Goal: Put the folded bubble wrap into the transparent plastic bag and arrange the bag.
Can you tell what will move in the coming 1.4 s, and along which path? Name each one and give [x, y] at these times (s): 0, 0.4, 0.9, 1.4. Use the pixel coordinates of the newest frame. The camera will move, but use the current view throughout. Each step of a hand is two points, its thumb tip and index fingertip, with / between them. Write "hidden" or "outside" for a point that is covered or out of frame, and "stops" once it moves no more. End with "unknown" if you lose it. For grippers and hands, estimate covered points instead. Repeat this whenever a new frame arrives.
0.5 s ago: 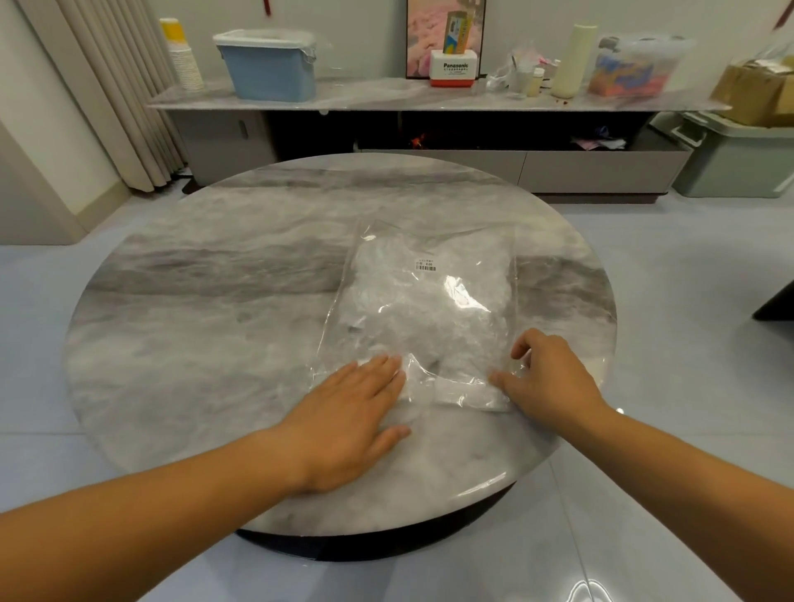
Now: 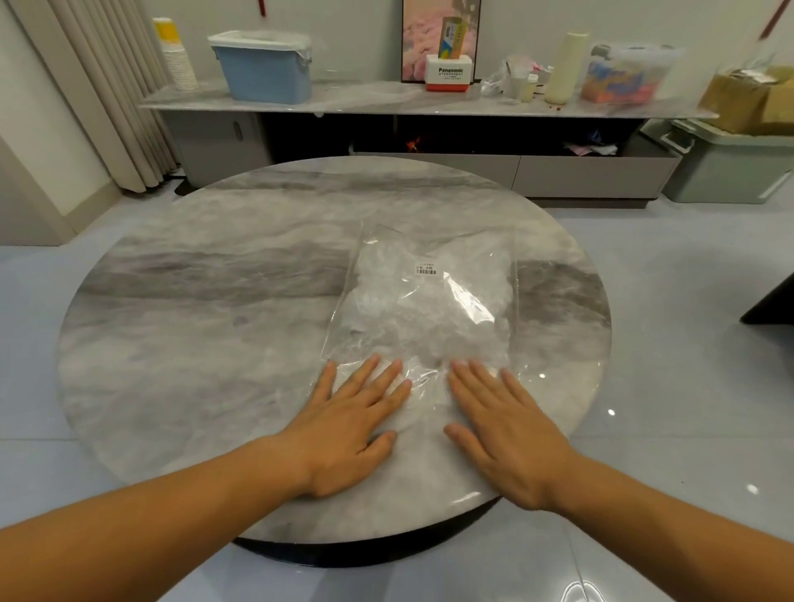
left hand: [396, 430]/[413, 376] [398, 436]/[385, 363] [394, 436]/[398, 376] [386, 424]/[370, 362]
right hand: [458, 424]/[450, 362] [487, 425]/[483, 365] [409, 436]/[402, 376] [490, 421]/[475, 366]

